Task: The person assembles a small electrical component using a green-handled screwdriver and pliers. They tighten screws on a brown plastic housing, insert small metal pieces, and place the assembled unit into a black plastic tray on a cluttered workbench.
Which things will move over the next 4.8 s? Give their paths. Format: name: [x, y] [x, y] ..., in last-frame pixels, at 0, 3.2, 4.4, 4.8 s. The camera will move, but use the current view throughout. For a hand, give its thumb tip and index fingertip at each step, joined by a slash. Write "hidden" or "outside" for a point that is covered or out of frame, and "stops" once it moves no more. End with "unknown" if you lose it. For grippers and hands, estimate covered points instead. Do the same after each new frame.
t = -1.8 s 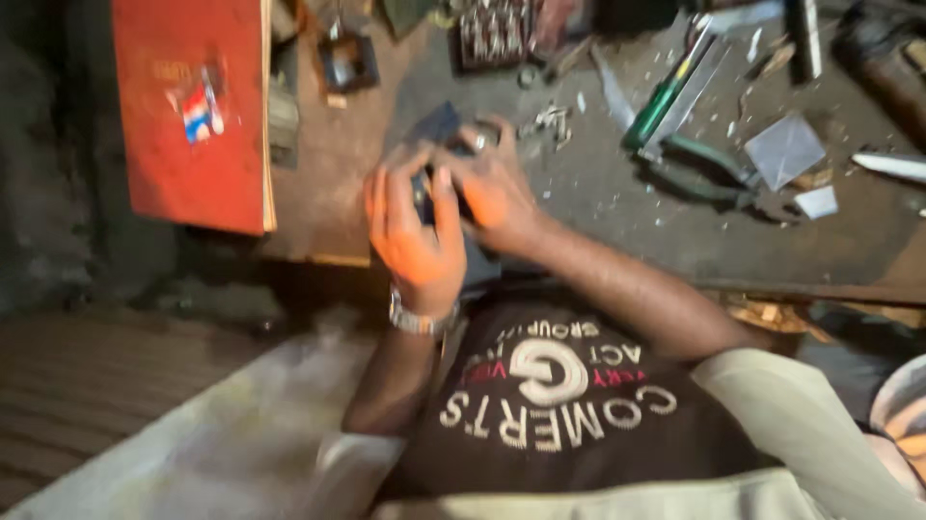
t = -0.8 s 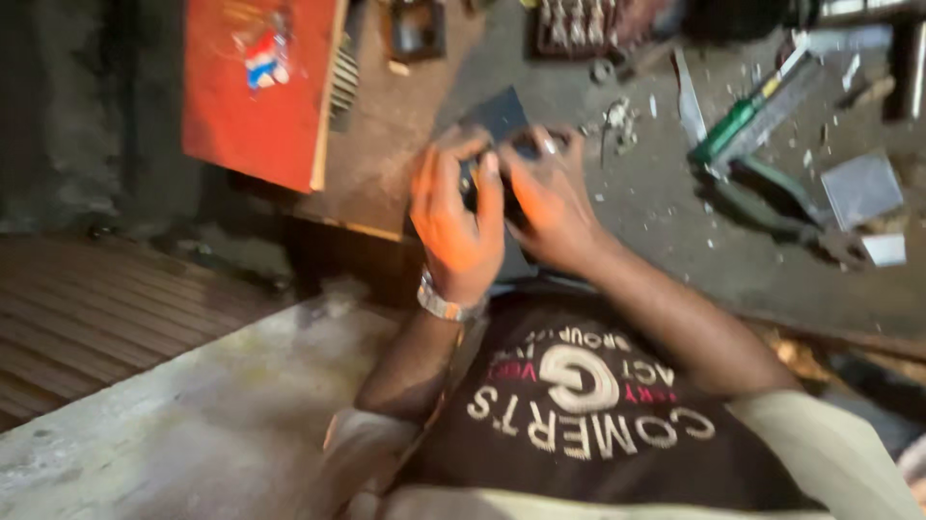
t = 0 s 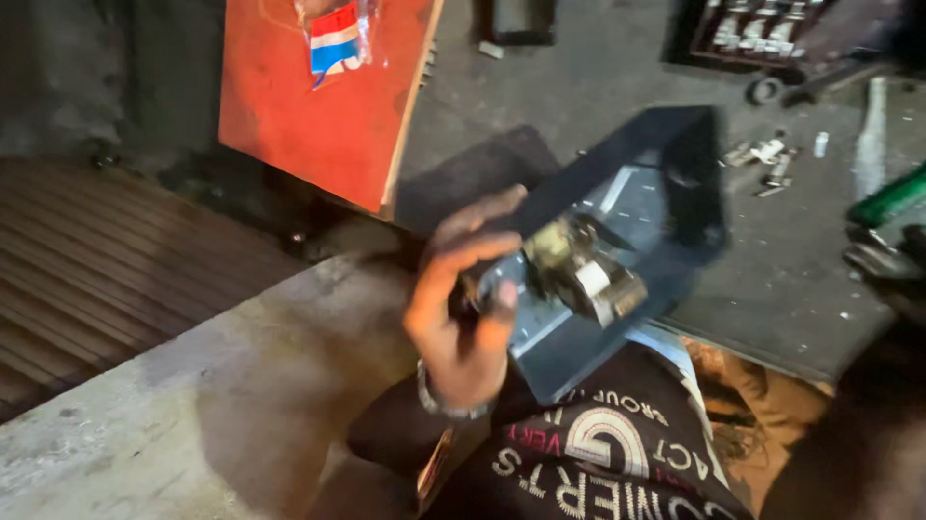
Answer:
black plastic tray: [608, 248] [548, 141] stops
brown ribbed plastic housing: hidden [679, 324] [578, 280] [667, 272]
left hand: [512, 280]/[511, 246] [697, 269]/[713, 241] [595, 239]/[619, 255] [631, 215]/[656, 236]
right hand: [853, 282]/[880, 282] outside [754, 361]/[766, 373] [701, 385]/[713, 389]

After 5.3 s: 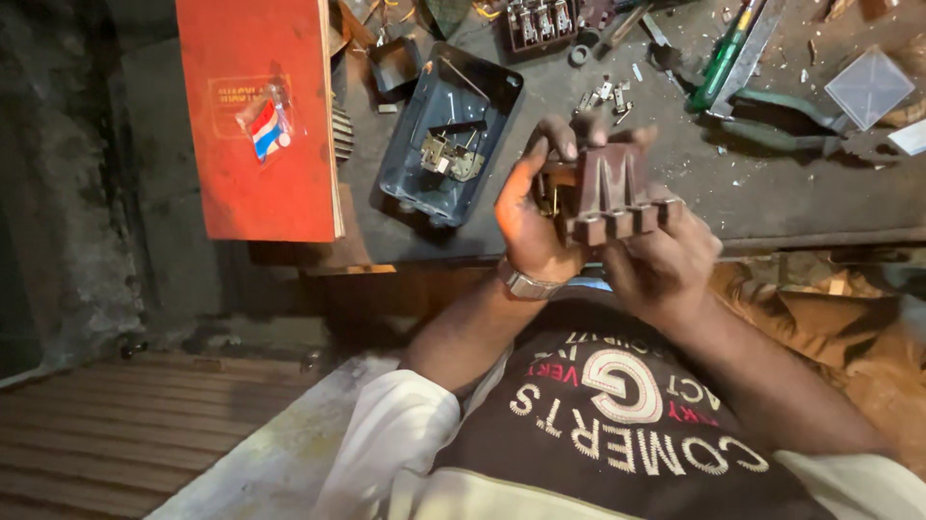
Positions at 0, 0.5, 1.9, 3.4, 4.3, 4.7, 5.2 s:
brown ribbed plastic housing: [612, 194] [535, 180] [441, 182] [566, 133] [581, 89] [585, 85] [572, 109]
left hand: [538, 139]/[565, 158] [470, 165]/[502, 139] [385, 159]/[434, 143] [513, 105]/[565, 90] [532, 74]/[555, 67] [539, 66]/[560, 58] [526, 87]/[555, 73]
right hand: [604, 230]/[611, 222] [531, 243]/[523, 222] [426, 247]/[435, 224] [549, 194]/[549, 148] [572, 128]/[570, 89] [571, 126]/[572, 81] [557, 162]/[553, 127]

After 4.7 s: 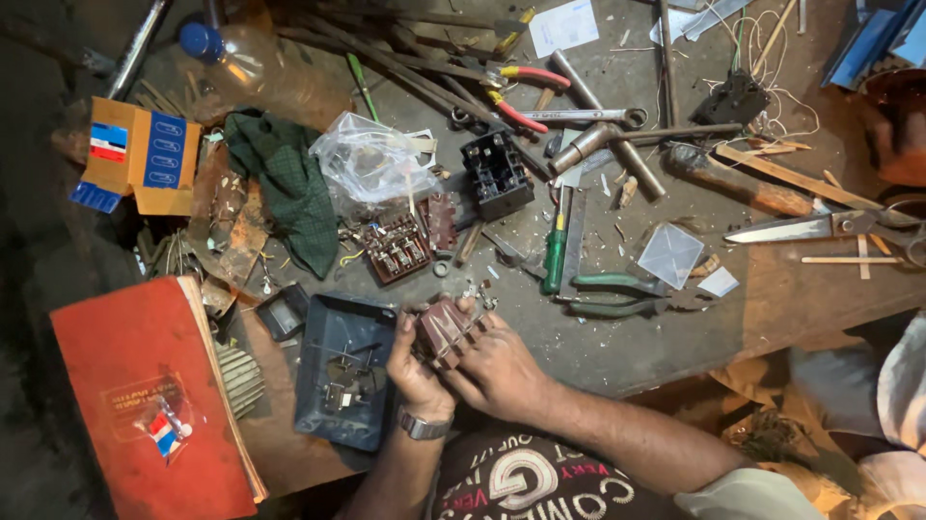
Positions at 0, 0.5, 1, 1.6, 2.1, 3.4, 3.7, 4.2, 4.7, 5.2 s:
brown ribbed plastic housing: [449, 331] [443, 353] [441, 366] [442, 372] [441, 373] [445, 370] [419, 399] [404, 435] [393, 448] [388, 428]
left hand: [406, 322]/[424, 307] [399, 346]/[421, 325] [396, 357]/[413, 341] [398, 362]/[413, 346] [399, 364]/[415, 350] [400, 362]/[417, 346] [373, 383]/[391, 370] [356, 422]/[390, 397] [342, 436]/[371, 411] [343, 419]/[361, 400]
right hand: [445, 373]/[434, 338] [443, 403]/[431, 375] [442, 414]/[429, 382] [445, 418]/[439, 391] [447, 421]/[433, 393] [446, 418]/[441, 394] [420, 465]/[415, 432] [418, 495]/[411, 468] [409, 501]/[405, 483] [422, 490]/[405, 463]

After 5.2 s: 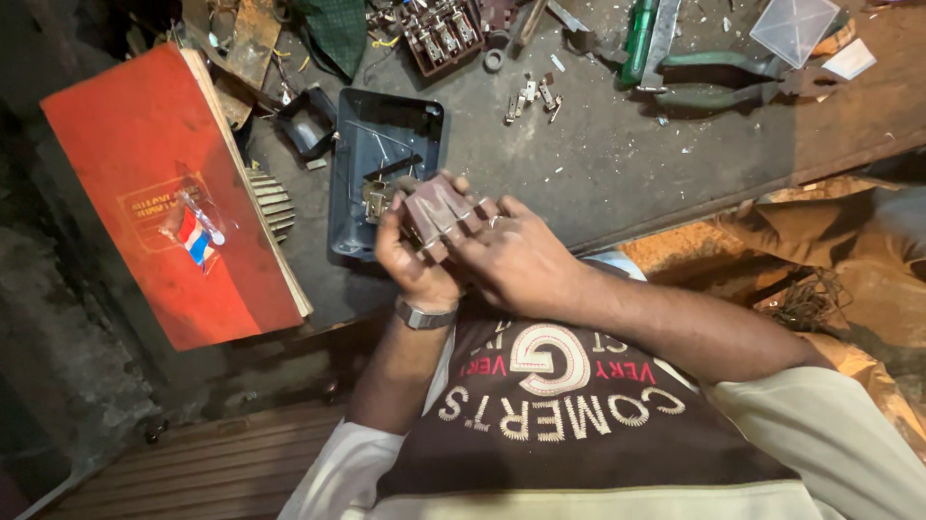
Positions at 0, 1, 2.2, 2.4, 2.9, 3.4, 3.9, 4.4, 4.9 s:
brown ribbed plastic housing: [441, 215] [407, 223] [419, 220] [423, 215] [435, 208] [438, 215] [443, 188] [423, 187] [435, 192]
small flat metal piece: hidden hidden [602, 100] [610, 105] [588, 56] [586, 66] stops
left hand: [390, 205]/[410, 182] [364, 216]/[404, 187] [373, 211]/[405, 185] [377, 209]/[408, 183] [393, 200]/[417, 180] [393, 205]/[420, 184] [396, 176]/[430, 157] [379, 179]/[402, 153] [384, 181]/[419, 156]
right hand: [479, 280]/[460, 251] [469, 268]/[464, 248] [630, 111]/[631, 124] [618, 97]/[610, 106] [586, 86]/[591, 71] [600, 115]/[601, 100] [472, 264]/[466, 227] [468, 256]/[448, 217] [474, 249]/[449, 223]

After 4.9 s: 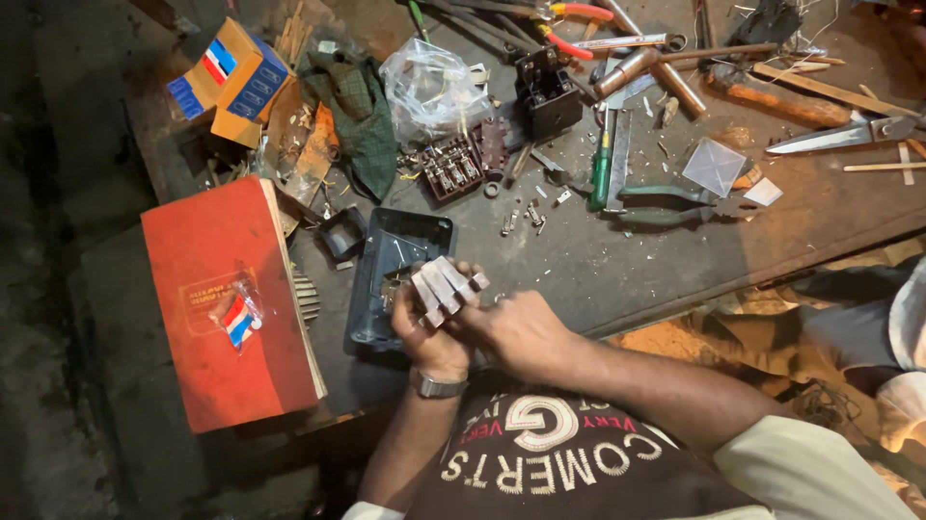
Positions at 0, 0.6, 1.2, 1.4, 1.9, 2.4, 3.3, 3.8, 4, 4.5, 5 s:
brown ribbed plastic housing: [444, 290] [448, 292] [451, 296] [451, 297] [441, 299] [459, 298] [431, 296] [436, 297] [450, 302] [462, 309] [465, 312]
left hand: [402, 281]/[433, 261] [406, 283]/[426, 266] [409, 285]/[430, 266] [408, 284]/[430, 267] [407, 289]/[428, 268] [413, 283]/[438, 269] [401, 286]/[438, 270] [405, 286]/[428, 268] [408, 289]/[428, 272] [417, 293]/[434, 276] [416, 299]/[444, 293]
right hand: [477, 340]/[456, 316] [474, 340]/[459, 321] [482, 346]/[468, 326] [483, 344]/[470, 324] [490, 351]/[478, 329] [491, 350]/[478, 327] [485, 347]/[462, 324] [486, 356]/[464, 322] [484, 356]/[471, 334] stops

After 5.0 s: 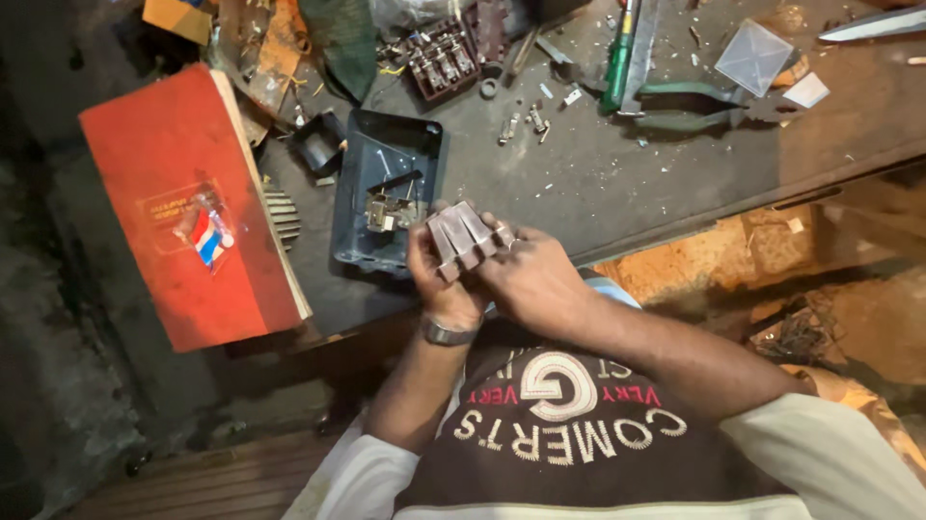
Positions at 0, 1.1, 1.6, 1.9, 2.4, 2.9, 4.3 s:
left hand: [405, 220]/[439, 212] [418, 213]/[440, 199] [437, 210]/[455, 197] [427, 212]/[448, 196] [417, 219]/[437, 209] [417, 220]/[436, 208] [420, 195]/[432, 177]
right hand: [492, 295]/[473, 264] [495, 286]/[479, 259] [505, 290]/[478, 243] [502, 291]/[479, 257] [496, 294]/[470, 258] [499, 294]/[469, 259] [492, 279]/[466, 238]

